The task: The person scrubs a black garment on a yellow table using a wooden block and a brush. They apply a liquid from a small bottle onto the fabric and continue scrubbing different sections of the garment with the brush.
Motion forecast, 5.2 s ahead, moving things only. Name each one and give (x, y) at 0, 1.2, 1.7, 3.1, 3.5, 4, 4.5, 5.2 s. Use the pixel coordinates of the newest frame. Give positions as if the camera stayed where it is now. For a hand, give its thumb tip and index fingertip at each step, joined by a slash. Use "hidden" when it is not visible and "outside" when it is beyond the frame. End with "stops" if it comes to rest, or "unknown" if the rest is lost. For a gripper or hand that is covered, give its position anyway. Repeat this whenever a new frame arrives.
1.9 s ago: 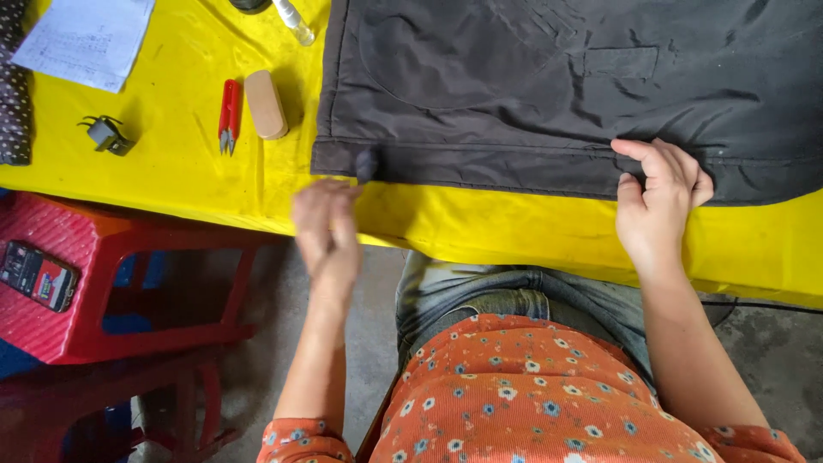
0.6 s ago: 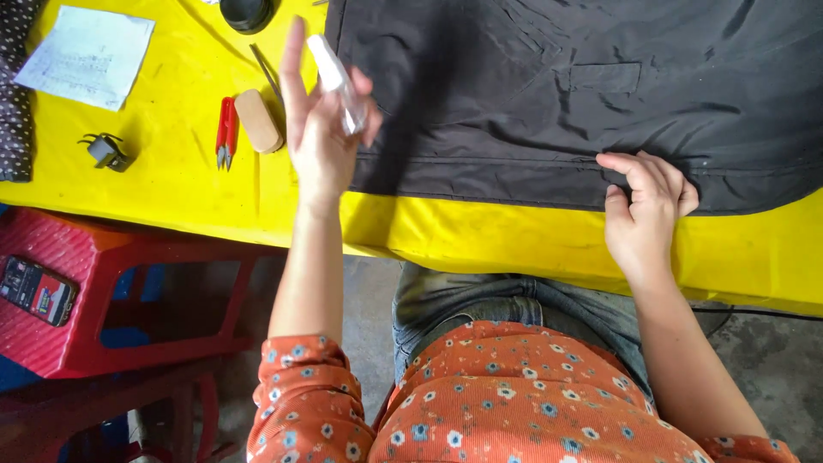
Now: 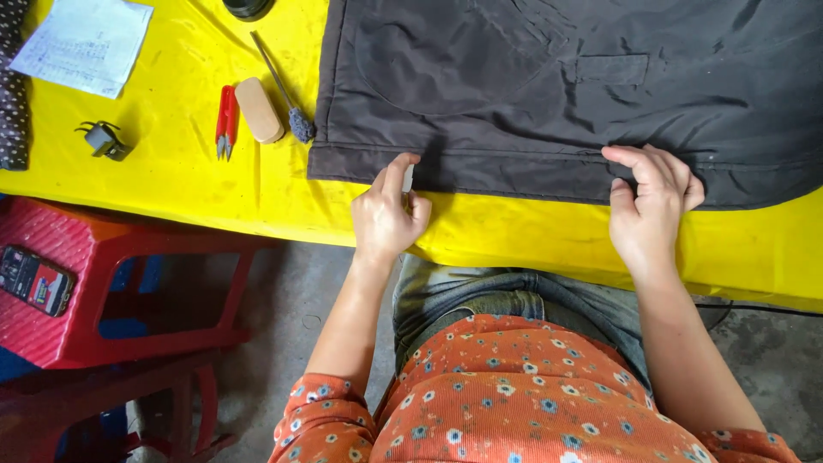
wooden stick with blue-grey cloth tip: (283, 90) (283, 90) (283, 90) (269, 197) (387, 225) (412, 215) (430, 226) (411, 228)
small clear spray bottle: (408, 177) (279, 18) (277, 44) stops
left hand: (409, 198)/(413, 159) (292, 42)/(255, 4) (258, 69)/(246, 31) (287, 201)/(284, 196) (387, 216)/(413, 201) (430, 213)/(435, 201) (439, 225)/(443, 224) (417, 230)/(421, 216)
right hand: (621, 190)/(606, 155) (617, 189)/(601, 158) (620, 191)/(604, 158) (611, 185)/(597, 155) (473, 179)/(465, 153) (461, 193)/(458, 151) stops

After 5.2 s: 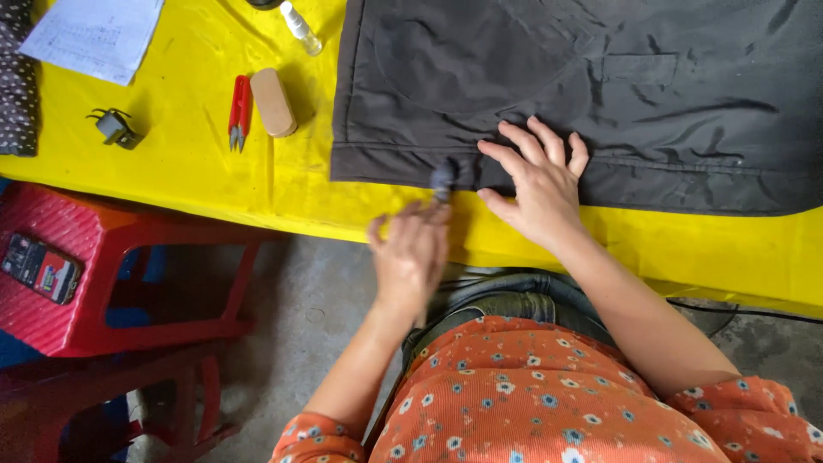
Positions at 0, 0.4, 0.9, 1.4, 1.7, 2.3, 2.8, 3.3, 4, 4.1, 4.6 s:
wooden stick with blue-grey cloth tip: (435, 221) (459, 220) (399, 205) (422, 218) (398, 212) (451, 208) (394, 200) (467, 217) (464, 219) (494, 227) (543, 233)
left hand: (438, 223)/(443, 209) (463, 207)/(466, 203) (411, 187)/(419, 184) (418, 214)/(428, 206) (396, 209)/(406, 209) (447, 199)/(452, 196) (410, 191)/(417, 180) (465, 208)/(469, 205) (468, 216)/(472, 212) (490, 223)/(488, 223) (526, 236)/(531, 222)
right hand: (485, 191)/(484, 146) (488, 196)/(490, 144) (485, 193)/(490, 146) (481, 192)/(488, 146) (482, 193)/(487, 146) (485, 192)/(491, 144) (484, 190)/(489, 144) (488, 192)/(488, 144) (515, 193)/(509, 127) (530, 186)/(518, 132) (554, 193)/(520, 187)

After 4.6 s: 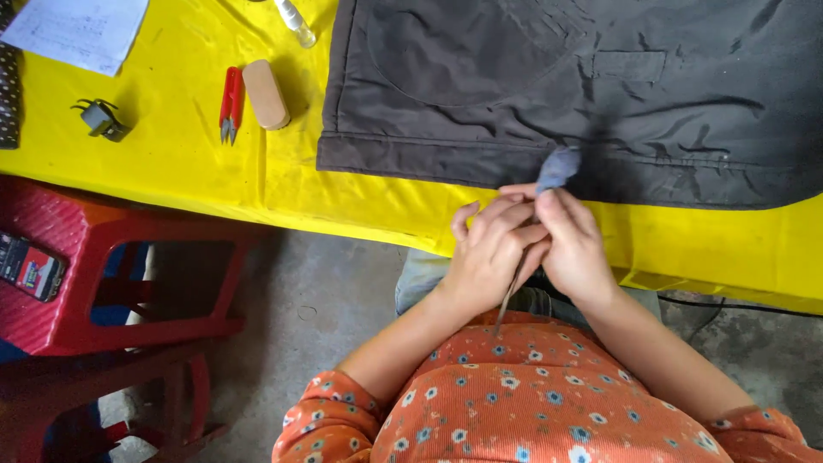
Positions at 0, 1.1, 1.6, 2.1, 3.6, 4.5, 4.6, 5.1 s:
wooden stick with blue-grey cloth tip: (532, 229) (632, 189) (551, 191) (588, 197) (631, 186) (492, 141) (508, 143) (510, 141)
left hand: (516, 232)/(521, 219) (382, 156)/(383, 134) (377, 160)/(380, 135) stops
right hand: (542, 189)/(509, 184) (595, 182)/(594, 194) (524, 190)/(520, 189) (561, 191)/(555, 195) (595, 180)/(590, 189) (462, 142)/(464, 154) (479, 144)/(482, 153) (477, 144)/(474, 150)

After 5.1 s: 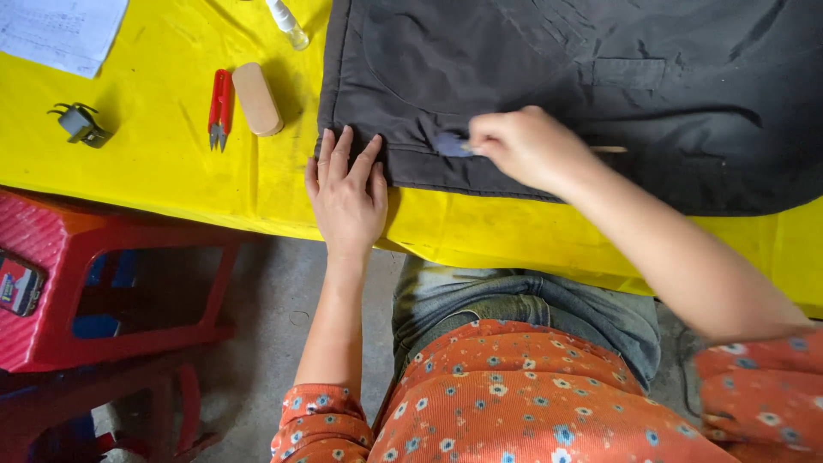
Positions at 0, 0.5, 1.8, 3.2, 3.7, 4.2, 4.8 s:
wooden stick with blue-grey cloth tip: (517, 147) (604, 149) (532, 173) (582, 190) (452, 181) (509, 217) (518, 165)
left hand: (376, 166)/(380, 141) (378, 162)/(380, 137) (377, 165)/(381, 140) (378, 162)/(382, 137) (370, 182)/(371, 143) (536, 268)/(528, 241) (530, 156)/(538, 163)
right hand: (482, 150)/(479, 156) (565, 150)/(561, 159) (493, 176)/(491, 182) (546, 191)/(541, 197) (452, 184)/(444, 154) (503, 222)/(501, 183) (618, 187)/(670, 85)

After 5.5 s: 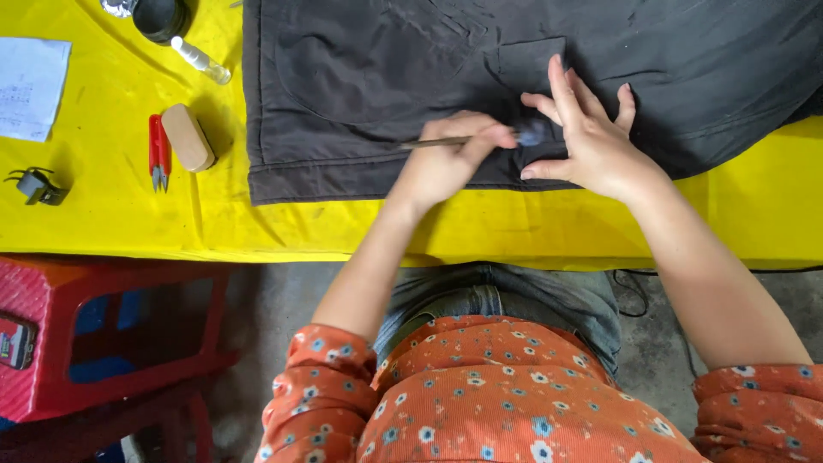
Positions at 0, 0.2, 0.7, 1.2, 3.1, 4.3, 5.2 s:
wooden stick with blue-grey cloth tip: (478, 139) (407, 143) (411, 137) (406, 135) (376, 31) (307, 51) (436, 164)
black padded garment: (511, 93) (511, 93) (511, 93) (511, 93) (523, 47) (500, 52) (465, 72)
left hand: (496, 131)/(505, 149) (434, 132)/(444, 153) (441, 127)/(449, 151) (433, 126)/(440, 153) (401, 10)/(373, 12) (305, 20)/(300, 0) (436, 171)/(443, 150)

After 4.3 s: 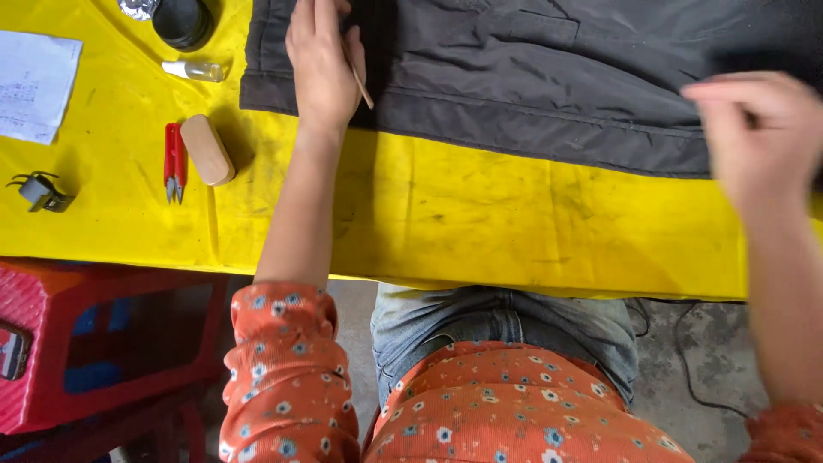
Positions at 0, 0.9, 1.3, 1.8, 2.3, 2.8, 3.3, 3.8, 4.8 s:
wooden stick with blue-grey cloth tip: (352, 67) (482, 191) (360, 157) (357, 145) (355, 146) (356, 146) (357, 147) (356, 150) (431, 152)
black padded garment: (534, 71) (496, 89) (496, 89) (496, 89) (496, 89) (496, 89) (471, 95) (463, 91) (497, 68)
left hand: (353, 34)/(351, 15) (482, 198)/(491, 177) (367, 173)/(369, 144) (362, 164)/(364, 129) (364, 158)/(365, 131) (365, 157)/(365, 133) (367, 157)/(367, 133) (365, 155)/(367, 133) (436, 159)/(433, 138)
right hand: (709, 91)/(690, 96) (535, 142)/(533, 92) (514, 110)/(513, 97) (424, 126)/(427, 103) (424, 125)/(426, 108) (421, 124)/(430, 108) (421, 112)/(424, 113) (432, 100)/(428, 113) (533, 90)/(528, 91)

